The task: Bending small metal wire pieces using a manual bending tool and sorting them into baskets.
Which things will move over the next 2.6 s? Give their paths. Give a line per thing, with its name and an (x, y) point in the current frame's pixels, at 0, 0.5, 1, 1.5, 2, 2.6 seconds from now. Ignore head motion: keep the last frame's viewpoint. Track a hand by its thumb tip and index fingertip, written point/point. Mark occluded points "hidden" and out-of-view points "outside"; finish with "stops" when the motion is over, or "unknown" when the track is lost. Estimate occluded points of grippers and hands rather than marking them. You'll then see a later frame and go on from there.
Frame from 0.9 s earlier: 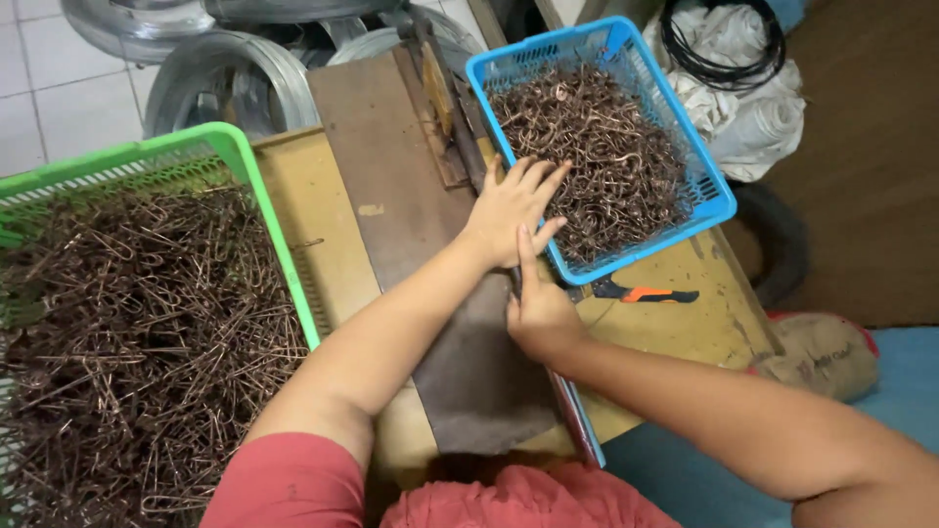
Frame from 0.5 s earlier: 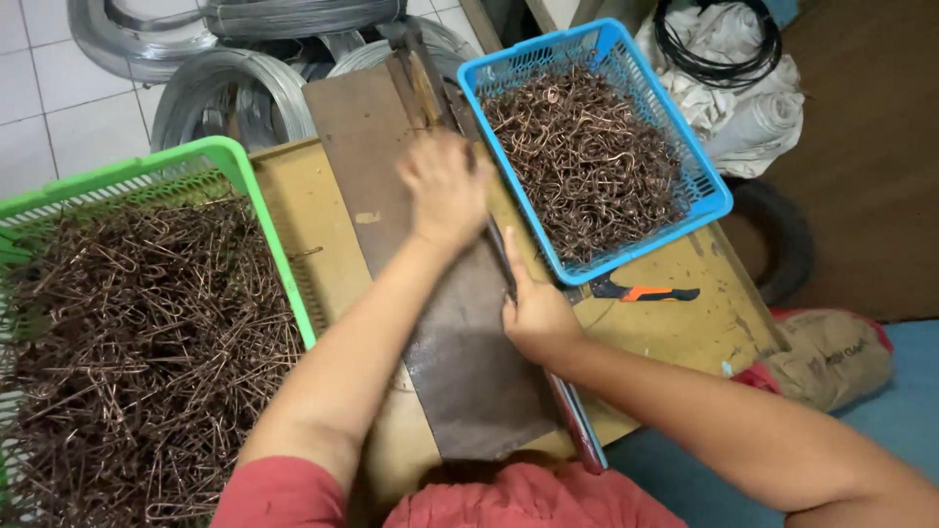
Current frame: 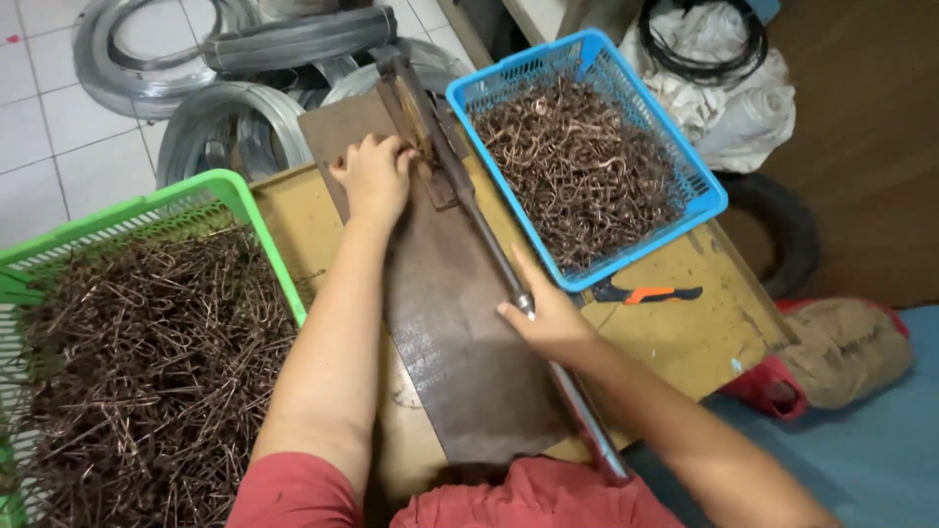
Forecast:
metal lever handle of bending tool: (512, 282) (524, 225) (510, 282) stops
left hand: (412, 154)/(406, 154) (433, 194)/(437, 195) (431, 187)/(436, 194) (492, 148)/(489, 136) (443, 256)/(434, 247) (287, 348)/(276, 312)
right hand: (499, 306)/(510, 237) (513, 251)/(523, 170) (506, 321)/(516, 254) (500, 313)/(502, 266) (501, 316)/(504, 269) (506, 309)/(507, 264)

